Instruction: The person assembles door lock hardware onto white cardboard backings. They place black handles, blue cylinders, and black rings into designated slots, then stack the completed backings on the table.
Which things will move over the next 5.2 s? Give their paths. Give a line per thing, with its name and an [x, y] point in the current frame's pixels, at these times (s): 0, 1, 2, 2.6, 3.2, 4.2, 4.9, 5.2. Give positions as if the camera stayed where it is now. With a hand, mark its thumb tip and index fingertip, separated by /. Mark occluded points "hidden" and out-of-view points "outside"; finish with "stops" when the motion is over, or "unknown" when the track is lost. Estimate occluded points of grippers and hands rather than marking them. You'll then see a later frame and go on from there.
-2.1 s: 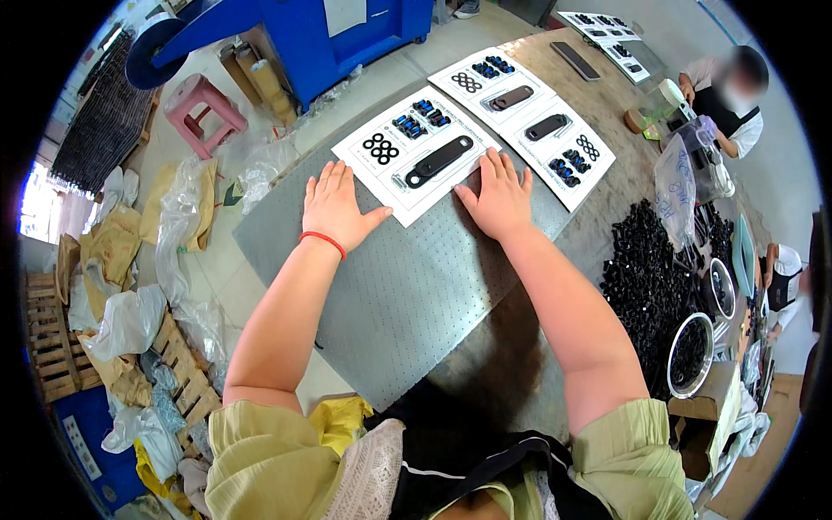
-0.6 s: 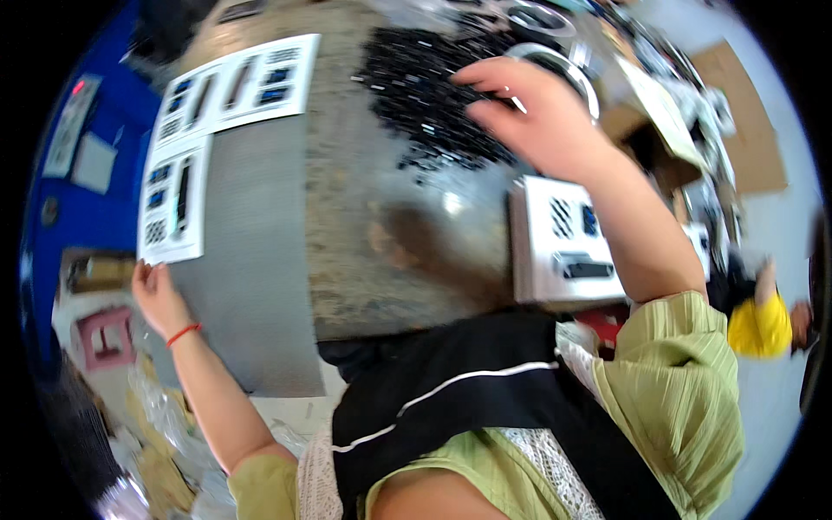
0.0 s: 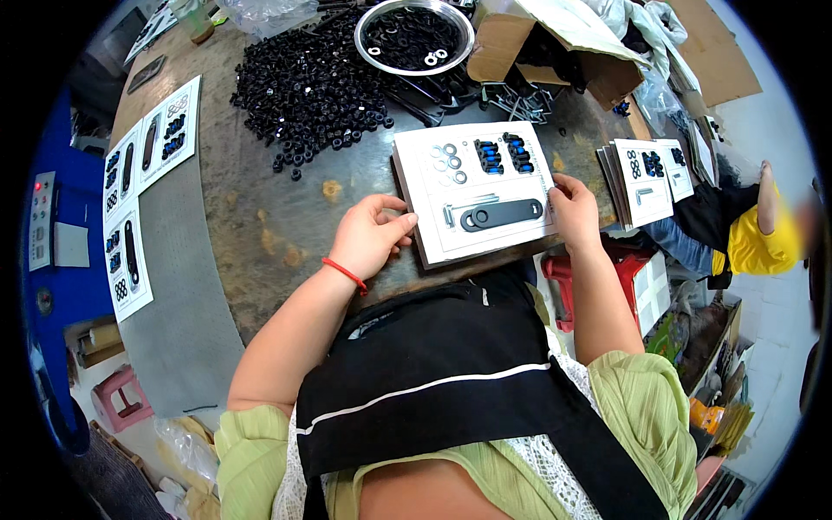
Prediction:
white hardware card with parts: [478, 186] [288, 195] [289, 185] [291, 188] [294, 179] [273, 164] stops
left hand: [413, 219]/[404, 211] [275, 273]/[272, 264] [307, 248]/[300, 261] [310, 250]/[299, 262] [320, 244]/[269, 241] [311, 218]/[258, 221] [316, 208]/[260, 212] [294, 213]/[241, 217]
right hand: [550, 189]/[553, 177] [380, 110]/[371, 99] [327, 135]/[305, 131] [335, 159]/[318, 162] [377, 173]/[353, 142] [339, 157]/[323, 120] stops

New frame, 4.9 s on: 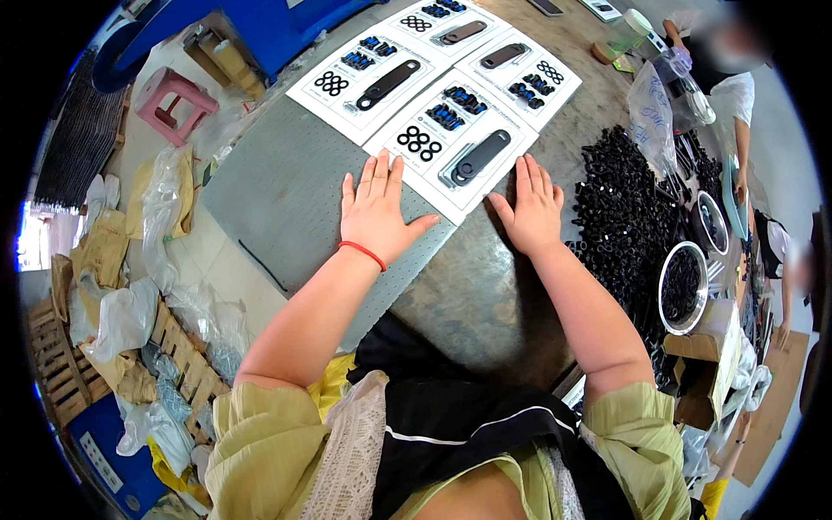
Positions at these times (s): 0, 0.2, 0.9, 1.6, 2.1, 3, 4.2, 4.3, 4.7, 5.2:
white hardware card with parts: [590, 390] [590, 390] [590, 390] [590, 390] [590, 390] [590, 390] [590, 390] [590, 390] [599, 380] [587, 334]
left hand: [430, 214]/[392, 158] [413, 195]/[376, 143] [397, 192]/[367, 145] [394, 193]/[366, 146] [471, 89]/[455, 64] [479, 90]/[453, 66] [568, 364]/[565, 346] [565, 365]/[560, 346] [559, 366]/[558, 354] [520, 356]/[519, 335]
right hand: [492, 197]/[522, 161] [490, 200]/[520, 160] [502, 183]/[528, 148] [522, 132]/[549, 116] [522, 133]/[548, 118] [520, 137]/[547, 121] [644, 411]/[651, 404] [629, 417]/[636, 411] [623, 411]/[629, 401] [645, 346]/[650, 329]

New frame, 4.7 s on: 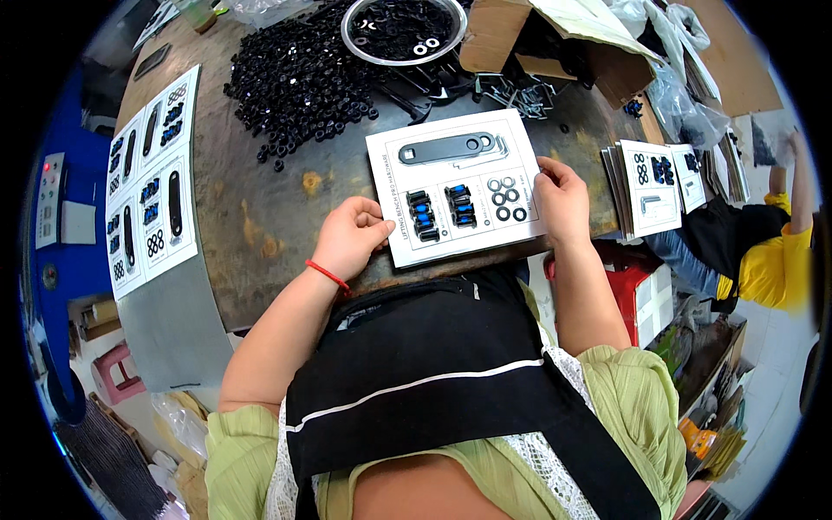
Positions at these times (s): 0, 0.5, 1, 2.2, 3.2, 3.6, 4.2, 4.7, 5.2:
white hardware card with parts: [458, 185] [319, 193] [314, 216] [310, 223] [311, 223] [309, 223] [319, 221] stops
white hardware card with parts: hidden [471, 220] [471, 220] [471, 220] [471, 220] [471, 220] [471, 220] [580, 136] [580, 136]
left hand: [391, 224]/[382, 216] [296, 272]/[290, 258] [337, 286]/[326, 285] [330, 274]/[325, 285] [331, 274]/[328, 284] [327, 277]/[329, 281] [402, 210]/[386, 211] [543, 151]/[530, 145] [542, 156]/[535, 152]
right hand: [538, 175]/[535, 160] [418, 113]/[407, 98] [332, 132]/[314, 130] [360, 203]/[337, 186] [361, 201]/[339, 176] [361, 203]/[338, 179] [526, 80]/[517, 67] [595, 142]/[593, 135] [592, 139]/[587, 133]

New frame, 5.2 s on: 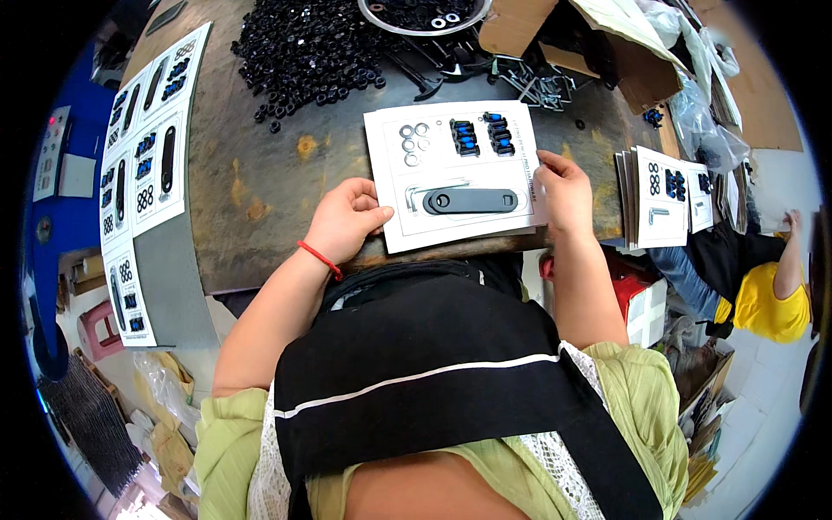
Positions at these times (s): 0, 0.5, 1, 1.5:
white hardware card with parts: [458, 172] [341, 162] [194, 284] [186, 295]
left hand: [389, 210]/[383, 198] [319, 241]/[309, 225] [237, 332]/[230, 330] [231, 335]/[227, 339]
right hand: [539, 167]/[536, 153] [459, 117]/[447, 95] [219, 199]/[215, 188] [199, 230]/[191, 207]

